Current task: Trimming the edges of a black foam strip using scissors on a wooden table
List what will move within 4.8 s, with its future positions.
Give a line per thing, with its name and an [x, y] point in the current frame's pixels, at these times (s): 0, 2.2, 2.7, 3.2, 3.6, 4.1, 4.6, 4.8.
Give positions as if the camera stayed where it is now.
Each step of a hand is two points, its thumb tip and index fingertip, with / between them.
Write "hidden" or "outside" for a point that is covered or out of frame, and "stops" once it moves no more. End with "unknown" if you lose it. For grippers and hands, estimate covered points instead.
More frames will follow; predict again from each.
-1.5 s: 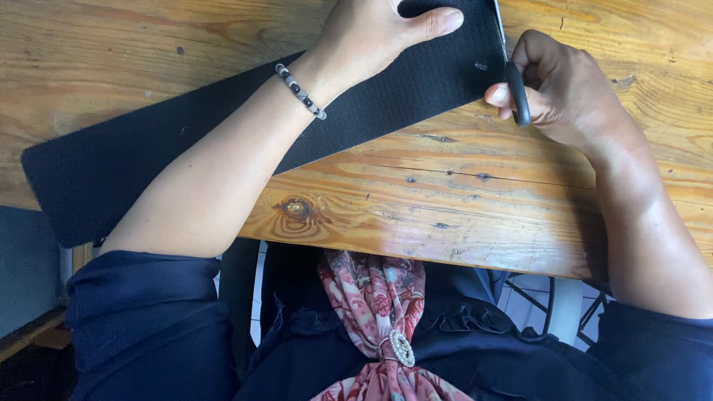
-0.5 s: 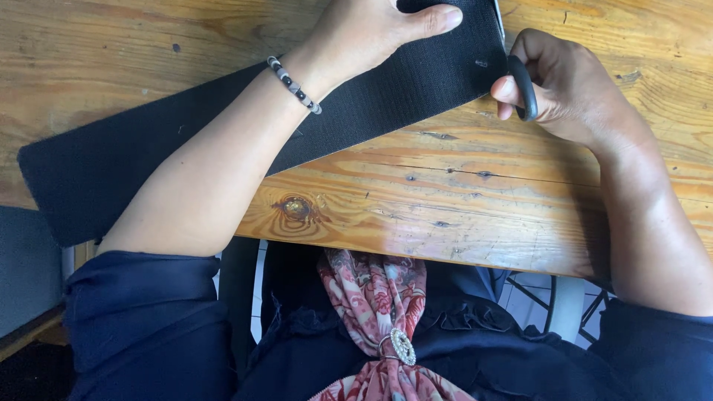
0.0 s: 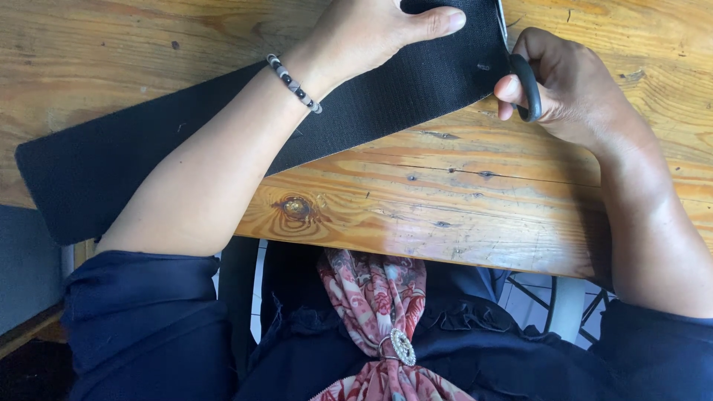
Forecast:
black foam strip: [265, 118] hidden hidden [282, 114] stops
black-handled scissors: [511, 52] [505, 52] [504, 51] [595, 28] [578, 46] [544, 41] [531, 37] [532, 36]
right hand: [488, 86]/[515, 87] [479, 84]/[513, 84] [481, 85]/[515, 83] [560, 68]/[575, 43] [549, 85]/[578, 54] [535, 107]/[569, 54] [529, 94]/[562, 46] [524, 98]/[567, 49]

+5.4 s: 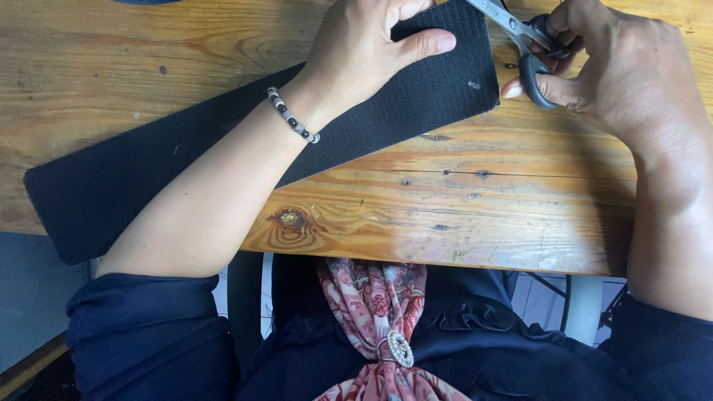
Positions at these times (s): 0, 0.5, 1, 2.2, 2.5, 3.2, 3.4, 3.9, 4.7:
black-handled scissors: [518, 31] [517, 29] [519, 27] [543, 23] [536, 17] [529, 21] [521, 30] [514, 37] [512, 34]
left hand: [450, 42]/outside [450, 42]/outside [449, 40]/outside [452, 35]/[392, 33] [457, 32]/[394, 31] [454, 32]/[407, 35] [453, 32]/[410, 32] stops
right hand: [520, 90]/[554, 40] [515, 87]/[556, 39] [514, 90]/[563, 39] [506, 59]/[539, 26] [503, 57]/[544, 20] [528, 83]/[559, 31] [522, 90]/[552, 37] stops

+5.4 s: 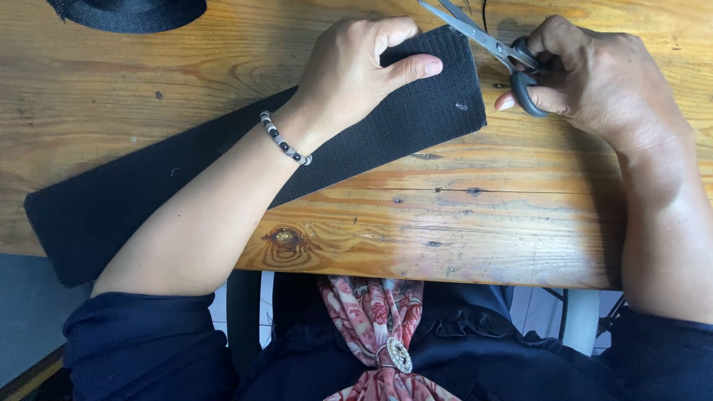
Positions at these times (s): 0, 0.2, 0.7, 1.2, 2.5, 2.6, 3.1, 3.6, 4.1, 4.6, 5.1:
black-handled scissors: [502, 51] [504, 52] [511, 52] [511, 53] [505, 54] [505, 54] [505, 53] [507, 53] [523, 48] [511, 68] [508, 67]
left hand: [441, 64]/[399, 61] [441, 65]/[406, 57] [442, 64]/[389, 62] [442, 66]/[390, 64] [441, 64]/[389, 64] [440, 65]/[390, 64] [442, 64]/[389, 65] [440, 62]/[425, 47] [442, 62]/[385, 62] [441, 64]/[407, 60] [442, 62]/[391, 64]
right hand: [506, 106]/[542, 59] [506, 105]/[545, 58] [506, 99]/[548, 73] [508, 106]/[541, 64] [510, 105]/[548, 58] [511, 106]/[546, 58] [508, 105]/[547, 59] [506, 102]/[554, 62] [513, 95]/[550, 66] [514, 125]/[542, 87] [511, 123]/[543, 83]

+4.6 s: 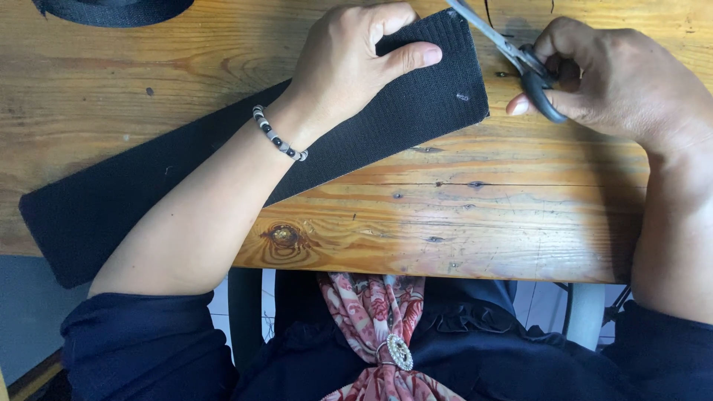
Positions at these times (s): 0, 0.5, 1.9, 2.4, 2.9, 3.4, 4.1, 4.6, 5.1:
black-handled scissors: [514, 56] [511, 55] [508, 54] [508, 50] [504, 49] [504, 48] [502, 48] [505, 44] [515, 54]
left hand: [439, 53]/[404, 50] [441, 51]/[388, 54] [438, 49]/[380, 53] [437, 50]/[383, 53] [438, 50]/[408, 48] [437, 50]/[387, 52] [436, 50]/[384, 50] [436, 52]/[428, 10] [438, 51]/[417, 44]
right hand: [517, 116]/[547, 75] [514, 114]/[548, 71] [508, 105]/[548, 67] [508, 102]/[546, 65] [502, 103]/[544, 65] [507, 99]/[546, 64] [503, 98]/[544, 66] [516, 106]/[544, 50] [512, 114]/[547, 70]

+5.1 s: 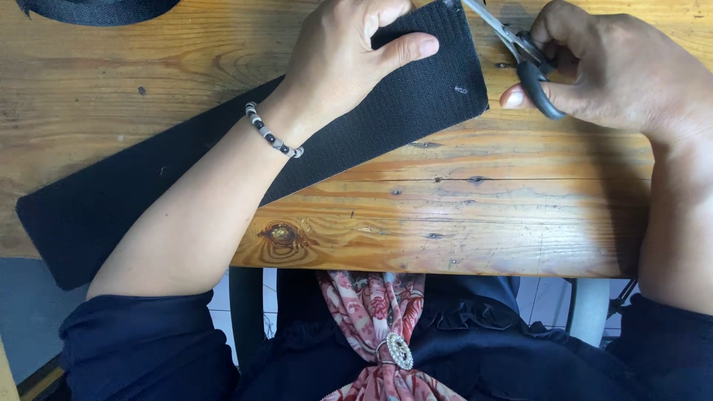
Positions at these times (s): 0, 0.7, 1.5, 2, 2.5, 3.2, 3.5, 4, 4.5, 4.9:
black-handled scissors: [515, 45] [508, 48] [506, 49] [505, 48] [505, 46] [504, 41] [505, 40] [502, 36] stops
left hand: [435, 42]/[413, 35] [433, 40]/[368, 43] [436, 43]/[416, 36] [433, 43]/[433, 25] [433, 45]/[426, 4] [433, 41]/outside [434, 43]/outside [434, 44]/outside [434, 44]/[419, 1] [433, 44]/[425, 4]
right hand: [512, 107]/[548, 60] [509, 109]/[545, 62] [508, 108]/[546, 64] [507, 107]/[543, 65] [508, 102]/[544, 60] [503, 98]/[543, 63] stops

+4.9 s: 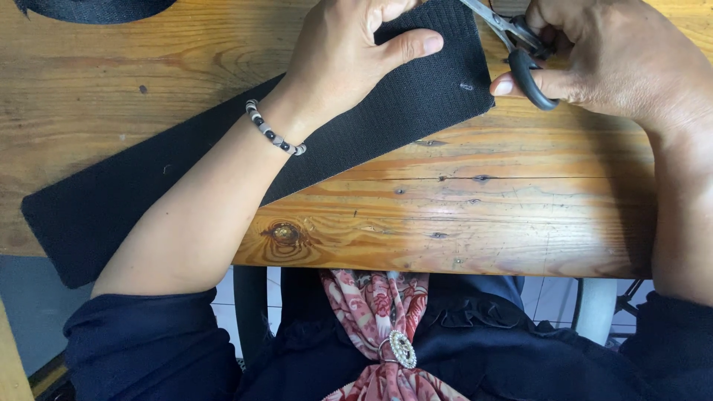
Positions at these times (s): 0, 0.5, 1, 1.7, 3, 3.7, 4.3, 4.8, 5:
black foam strip: [260, 145] [258, 144] [257, 145] [248, 143] [257, 139] [256, 126] [257, 128] [252, 132] [248, 134]
black-handled scissors: [505, 30] [504, 29] [504, 34] [540, 29] [539, 21] [518, 49] [516, 62] [512, 56] [509, 57]
left hand: [437, 40]/outside [437, 38]/outside [435, 39]/outside [446, 35]/[391, 38] outside/[452, 16] outside/[460, 12] outside/[463, 16] outside/[455, 22] outside/[458, 18]
right hand: [506, 93]/[546, 54] [502, 91]/[545, 60] [509, 102]/[549, 43] [520, 84]/[553, 50] [510, 78]/[524, 37] [519, 105]/[520, 87] [522, 98]/[524, 102] [518, 93]/[518, 96] [521, 86]/[514, 102]

